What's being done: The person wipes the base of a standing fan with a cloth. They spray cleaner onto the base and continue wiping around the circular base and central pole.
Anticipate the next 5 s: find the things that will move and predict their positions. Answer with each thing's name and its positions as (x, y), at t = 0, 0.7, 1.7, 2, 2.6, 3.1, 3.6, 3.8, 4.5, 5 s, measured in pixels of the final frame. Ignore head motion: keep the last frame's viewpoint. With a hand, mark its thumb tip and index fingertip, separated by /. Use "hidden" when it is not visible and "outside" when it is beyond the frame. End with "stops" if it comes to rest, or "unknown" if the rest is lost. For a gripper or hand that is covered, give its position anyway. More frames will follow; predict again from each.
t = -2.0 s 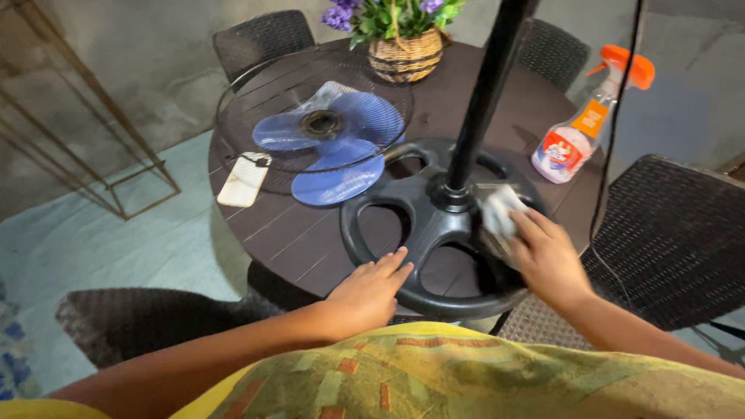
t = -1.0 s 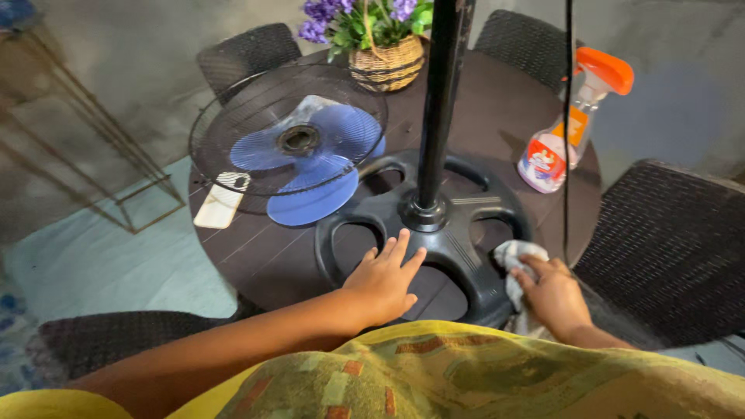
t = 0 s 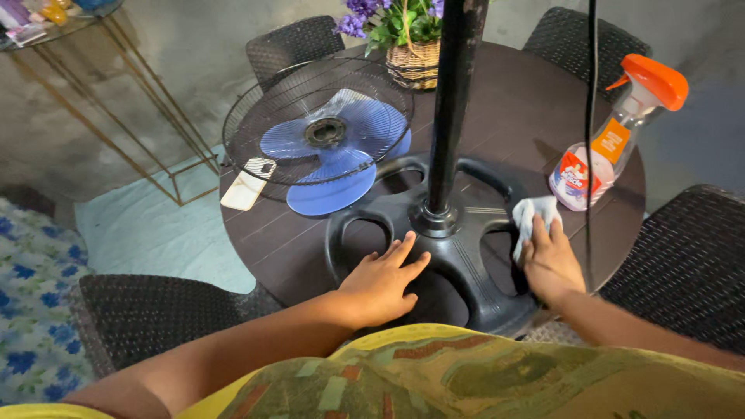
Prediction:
light grey cleaning cloth: (533, 221) (482, 298) (455, 73) (449, 119) (430, 97) (424, 204) (438, 223) (445, 239) (397, 233) (386, 307)
left hand: (411, 301)/(426, 256) (414, 294)/(423, 257) (439, 178)/(453, 141) (435, 184)/(441, 117) (410, 195)/(406, 138) (384, 231)/(369, 177) (398, 249)/(382, 198) (403, 258)/(387, 209) (370, 257)/(356, 223) (344, 270)/(329, 232)
right hand: (525, 241)/(533, 217) (476, 316)/(488, 309) (454, 52)/(491, 30) (443, 94)/(481, 81) (432, 47)/outside (420, 176)/(447, 152) (430, 219)/(451, 205) (436, 248)/(461, 216) (409, 262)/(390, 225) (378, 344)/(360, 310)

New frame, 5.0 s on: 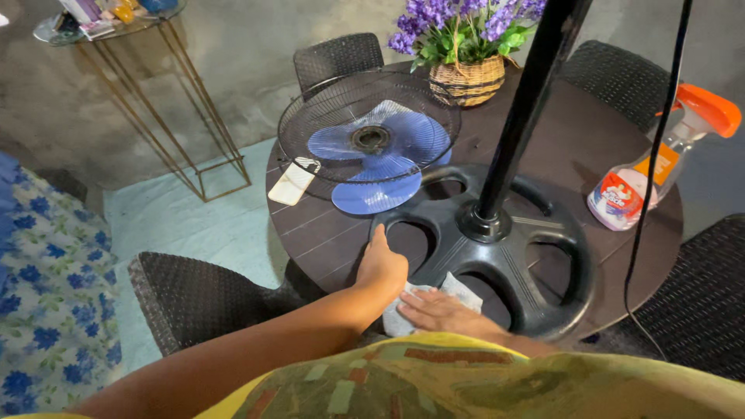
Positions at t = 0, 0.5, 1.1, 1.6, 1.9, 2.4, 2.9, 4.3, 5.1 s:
light grey cleaning cloth: (428, 303) (458, 285) (464, 260) (431, 267) (430, 268) (429, 274) (427, 270) (462, 225) (421, 248)
spray bottle with orange trigger: (652, 166) (652, 166) (652, 166) (652, 166) (652, 166) (652, 166) (652, 166) (652, 166) (673, 192)
black fan stand with round base: (484, 221) (484, 221) (484, 221) (486, 227) (495, 226) (518, 229) (526, 220) (498, 212) (498, 212)
left hand: (392, 262)/(378, 226) (409, 274)/(398, 239) (454, 230)/(438, 219) (424, 246)/(419, 228) (420, 251)/(412, 231) (413, 249)/(410, 231) (410, 247)/(404, 229) (507, 252)/(468, 201) (417, 266)/(422, 236)
right hand: (419, 337)/(402, 304) (420, 322)/(420, 275) (495, 218)/(471, 231) (497, 103)/(533, 72) (498, 94)/(513, 86) (523, 101)/(537, 93) (539, 80)/(540, 88) (541, 247)/(546, 218) (652, 152)/(679, 139)

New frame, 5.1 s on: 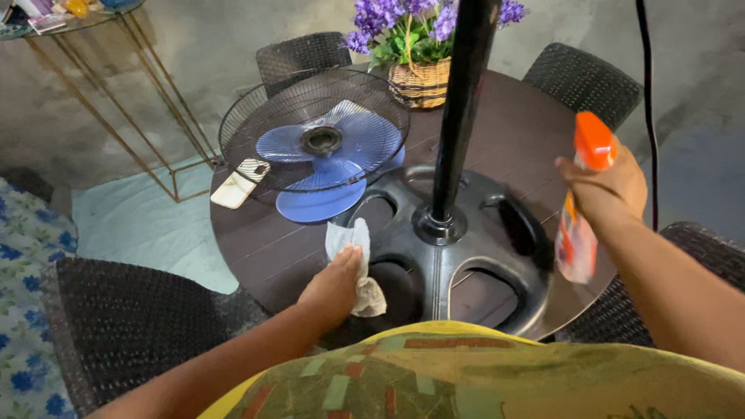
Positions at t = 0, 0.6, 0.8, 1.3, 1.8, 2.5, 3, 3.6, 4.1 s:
light grey cleaning cloth: (355, 263) (353, 279) (360, 278) (362, 279) (365, 275) (372, 239) (372, 242) (369, 247) (377, 240)
spray bottle with orange trigger: (583, 204) (414, 272) (409, 271) (411, 270) (433, 279) (468, 310) (475, 315) (470, 321) (459, 315)
left hand: (351, 282)/(357, 251) (344, 258)/(348, 238) (356, 257)/(367, 238) (356, 255)/(366, 238) (360, 249)/(365, 232) (408, 262)/(392, 199) (400, 270)/(389, 204) (379, 325)/(372, 241) (406, 224)/(395, 203)
right hand: (561, 165)/(585, 151) (406, 276)/(413, 260) (402, 273)/(408, 261) (399, 270)/(408, 255) (394, 271)/(402, 252) (441, 292)/(460, 251) (446, 294)/(455, 268) (431, 312)/(435, 283) (434, 303)/(438, 257)

